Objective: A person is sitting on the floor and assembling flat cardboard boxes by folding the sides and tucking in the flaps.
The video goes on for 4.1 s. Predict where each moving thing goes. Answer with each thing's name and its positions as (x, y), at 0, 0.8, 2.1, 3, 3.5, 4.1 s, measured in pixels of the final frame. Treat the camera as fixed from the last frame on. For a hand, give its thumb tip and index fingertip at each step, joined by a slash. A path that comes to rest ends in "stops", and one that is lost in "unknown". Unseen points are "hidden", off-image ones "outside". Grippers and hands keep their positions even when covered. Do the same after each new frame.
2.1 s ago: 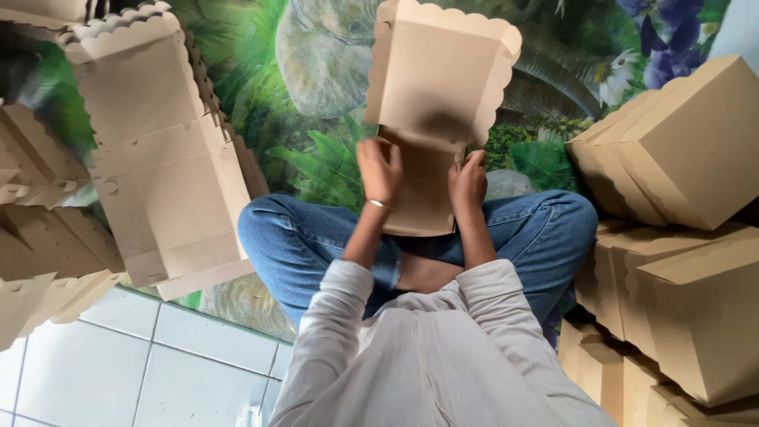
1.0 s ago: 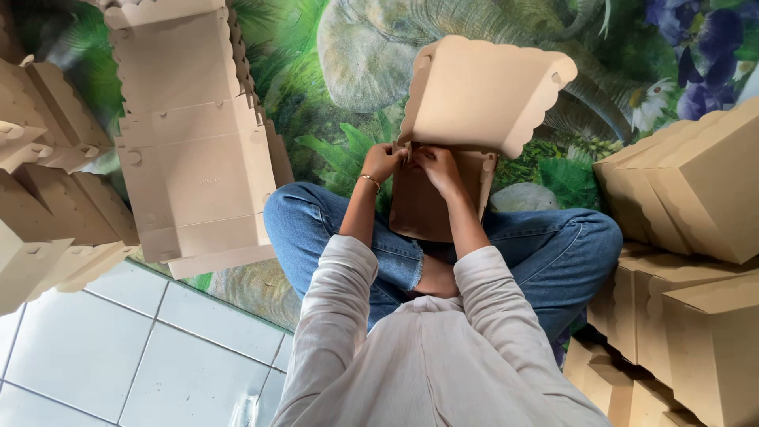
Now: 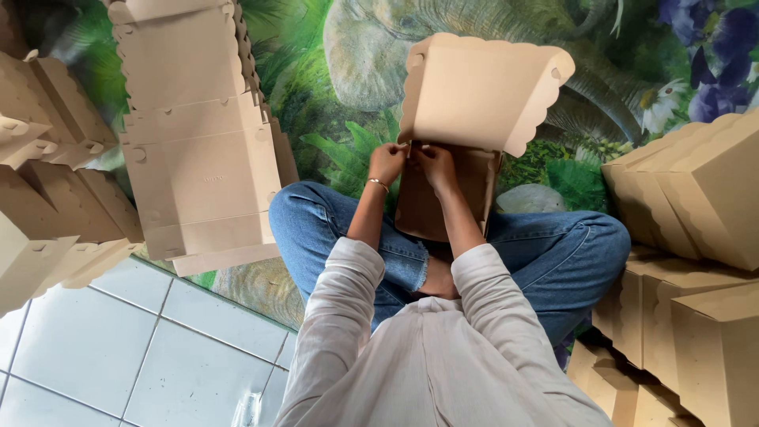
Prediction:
brown cardboard box with scalloped lid: (463, 140) (459, 141) (461, 166) (412, 213) (418, 228) (423, 227)
left hand: (408, 150)/(406, 151) (415, 127)/(368, 103) (520, 158)/(518, 162) (559, 194)/(555, 193) (551, 235)/(548, 232) (556, 233)/(553, 232)
right hand: (410, 148)/(412, 150) (547, 123)/(571, 114) (534, 157)/(535, 154) (550, 202)/(544, 200) (551, 229)/(549, 228) (546, 225)/(542, 226)

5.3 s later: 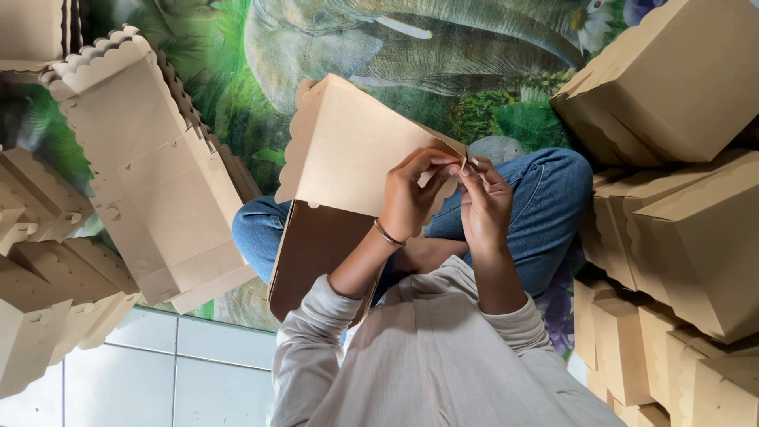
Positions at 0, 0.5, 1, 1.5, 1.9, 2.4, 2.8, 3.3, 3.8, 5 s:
brown cardboard box with scalloped lid: (350, 199) (348, 198) (347, 198) (403, 202) (400, 200) (379, 206) (376, 208) (379, 211) (379, 211) (390, 209)
left hand: (459, 166)/(456, 164) (459, 166)/(454, 162) (449, 148)/(452, 145) (332, 124)/(336, 106) (349, 140)/(354, 131) (349, 153)/(350, 148) (352, 159)/(355, 159) (366, 164)/(362, 163) (365, 166)/(363, 166) (370, 171)/(366, 171)
right hand: (464, 167)/(459, 170) (460, 168)/(462, 169) (465, 150)/(467, 149) (508, 107)/(518, 110) (436, 129)/(441, 123) (369, 153)/(375, 153) (378, 161)/(383, 155) (381, 164)/(386, 163) (388, 164)/(390, 163) (395, 166)/(395, 163)

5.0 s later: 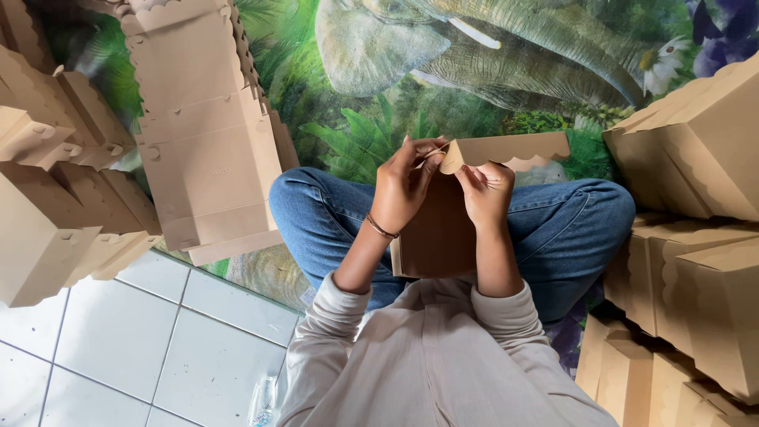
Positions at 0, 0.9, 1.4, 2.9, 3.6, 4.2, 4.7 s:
left hand: (442, 156)/(438, 155) (445, 158)/(441, 157) (447, 158)/(445, 157) (454, 158)/(450, 155) (457, 164)/(455, 159) stops
right hand: (453, 160)/(454, 157) (456, 172)/(458, 167) (462, 172)/(464, 162) (462, 163)/(465, 163) (461, 167)/(466, 165) (464, 172)/(465, 168) (466, 176)/(471, 169)

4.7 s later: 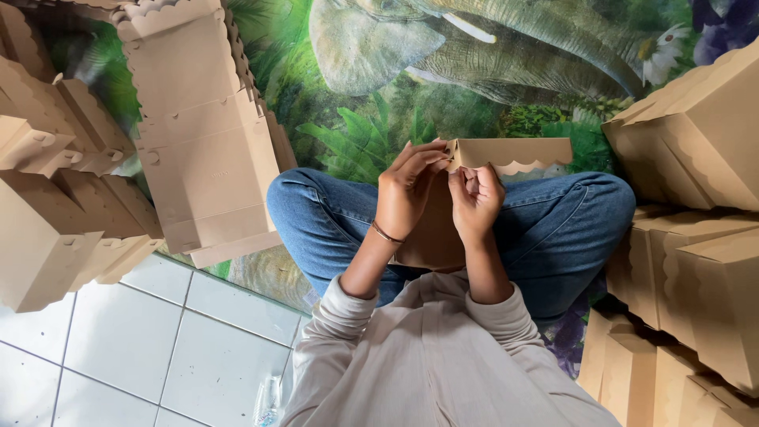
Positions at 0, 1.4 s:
brown cardboard box with scalloped lid: (441, 196) (448, 157)
left hand: (446, 162)/(447, 159) (399, 105)/(411, 74)
right hand: (462, 172)/(466, 164) (508, 134)/(549, 90)

